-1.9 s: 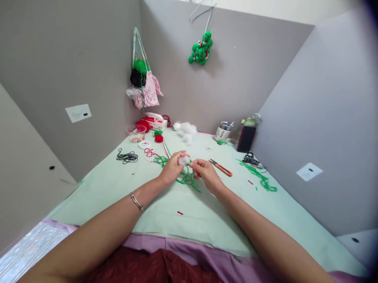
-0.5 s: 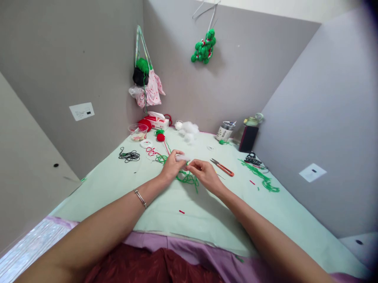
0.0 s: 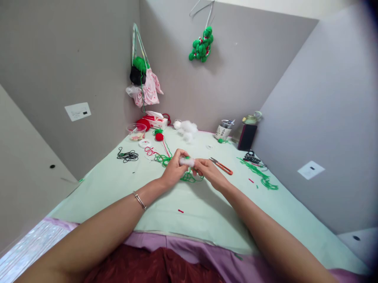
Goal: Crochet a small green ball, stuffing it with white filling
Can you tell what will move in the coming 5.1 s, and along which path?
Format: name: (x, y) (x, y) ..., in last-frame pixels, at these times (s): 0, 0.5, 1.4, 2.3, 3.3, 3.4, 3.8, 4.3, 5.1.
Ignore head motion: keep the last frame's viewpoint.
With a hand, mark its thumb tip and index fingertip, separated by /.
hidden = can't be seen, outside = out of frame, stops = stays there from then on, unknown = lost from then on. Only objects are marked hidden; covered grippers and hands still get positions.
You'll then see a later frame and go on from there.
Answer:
right hand: (192, 159)/(193, 170) (192, 163)/(197, 170) (189, 164)/(193, 170) (190, 161)/(194, 168) (188, 168)/(191, 172) (187, 168)/(191, 173) (193, 157)/(197, 167) (189, 164)/(193, 171) (187, 166)/(190, 173)

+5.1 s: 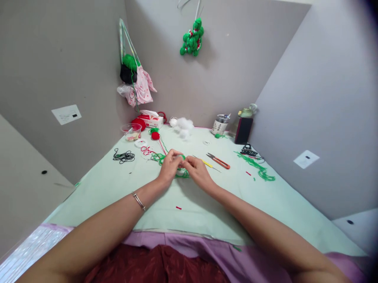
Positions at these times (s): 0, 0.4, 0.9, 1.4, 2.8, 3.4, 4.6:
right hand: (182, 163)/(186, 169) (184, 158)/(189, 166) (183, 162)/(184, 169) (186, 155)/(191, 165) (180, 160)/(181, 157) (181, 159)/(183, 156) (180, 167)/(178, 171)

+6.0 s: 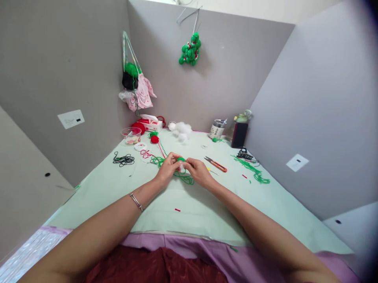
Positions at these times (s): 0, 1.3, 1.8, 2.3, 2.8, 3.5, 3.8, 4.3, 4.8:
small green crochet ball: (181, 161) (180, 161) (180, 160) (180, 161) (172, 151) (175, 155) (180, 158) stops
yellow crochet hook: (209, 170) (209, 170) (209, 170) (209, 170) (209, 170) (197, 172) (196, 175) (200, 174) (197, 176)
loose green working yarn: (184, 178) (184, 178) (184, 178) (184, 178) (178, 172) (182, 177) stops
left hand: (183, 157)/(183, 156) (182, 155)/(183, 155) (183, 156)/(183, 155) (183, 158)/(184, 156) (174, 149)/(175, 147) (179, 154)/(179, 152) (183, 158)/(184, 155) (184, 159)/(185, 156) (185, 159)/(185, 159)
right hand: (182, 164)/(185, 170) (181, 162)/(187, 171) (180, 163)/(183, 171) (180, 165)/(180, 169) (180, 168)/(176, 168) (190, 160)/(189, 166) (185, 164)/(183, 169) (187, 163)/(185, 168) (179, 170)/(183, 174)

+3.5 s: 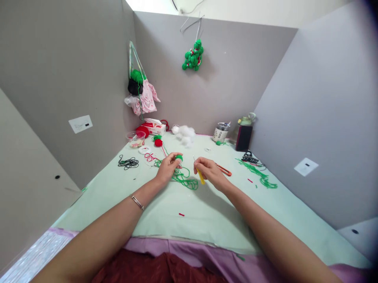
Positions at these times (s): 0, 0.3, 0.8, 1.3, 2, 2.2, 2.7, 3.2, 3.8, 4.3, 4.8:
small green crochet ball: (179, 159) (183, 162) (184, 162) (184, 164) (183, 157) (190, 162) (184, 160) (189, 162) (186, 165) (184, 167) (185, 163)
yellow crochet hook: (201, 176) (200, 180) (204, 179) (201, 180) (197, 182) (196, 183) hidden hidden hidden hidden hidden
left hand: (182, 157)/(182, 155) (187, 162)/(187, 159) (188, 163)/(188, 160) (189, 163)/(189, 163) (185, 155)/(187, 154) (190, 158)/(192, 158) (186, 156)/(187, 156) (190, 160)/(192, 159) (188, 160)/(188, 158) stops
right hand: (194, 163)/(193, 170) (188, 168)/(186, 173) (190, 167)/(189, 172) (183, 174)/(187, 178) (190, 173)/(190, 176) (183, 170)/(183, 173) (190, 158)/(192, 164) (188, 162)/(193, 172) (187, 169)/(192, 175) (187, 171)/(187, 177) (185, 170)/(184, 177)

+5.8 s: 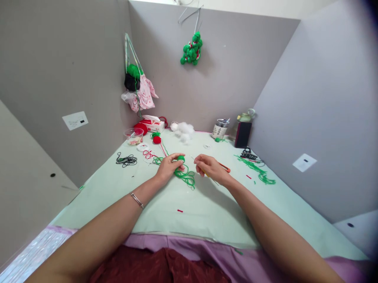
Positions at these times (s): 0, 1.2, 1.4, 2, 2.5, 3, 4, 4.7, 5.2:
small green crochet ball: (181, 160) (182, 160) (181, 158) (177, 153) (180, 155) (186, 161) (187, 163) (185, 164) (185, 160)
yellow crochet hook: (205, 174) (186, 167) hidden hidden hidden hidden hidden (213, 173) (213, 173)
left hand: (185, 157)/(185, 156) (187, 158)/(187, 159) (186, 157)/(186, 156) (180, 151)/(181, 149) (184, 155)/(184, 153) (189, 160)/(188, 157) (190, 162)/(191, 160) (190, 161)/(191, 161) (186, 156)/(187, 155)
right hand: (195, 163)/(193, 167) (184, 171)/(184, 173) (183, 167)/(182, 170) (189, 176)/(185, 180) (192, 158)/(191, 165) (189, 163)/(191, 169) (191, 165)/(193, 171) (190, 169)/(190, 174) (185, 166)/(189, 173)

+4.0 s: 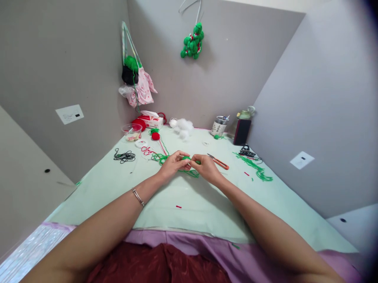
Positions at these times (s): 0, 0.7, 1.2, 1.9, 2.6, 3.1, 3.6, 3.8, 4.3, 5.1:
small green crochet ball: (186, 160) (184, 160) (184, 156) (183, 154) (183, 156) (179, 155) (180, 155) (181, 155) (182, 156) (179, 152)
yellow crochet hook: hidden (213, 169) (213, 169) (213, 169) (207, 167) (204, 166) (201, 170) (200, 170) (199, 173) (202, 170)
left hand: (189, 158)/(190, 157) (189, 158)/(190, 157) (185, 153)/(186, 151) (183, 151)/(184, 150) (186, 154)/(186, 152) (183, 153)/(183, 150) (184, 153)/(184, 151) (186, 154)/(186, 152) (186, 153)/(187, 154) (181, 153)/(183, 150)
right hand: (190, 162)/(192, 167) (189, 165)/(188, 170) (184, 162)/(188, 169) (180, 165)/(180, 172) (188, 157)/(187, 158) (201, 167)/(201, 162) (192, 162)/(189, 167) (189, 164)/(183, 168) (188, 162)/(184, 166) (187, 162)/(181, 167)

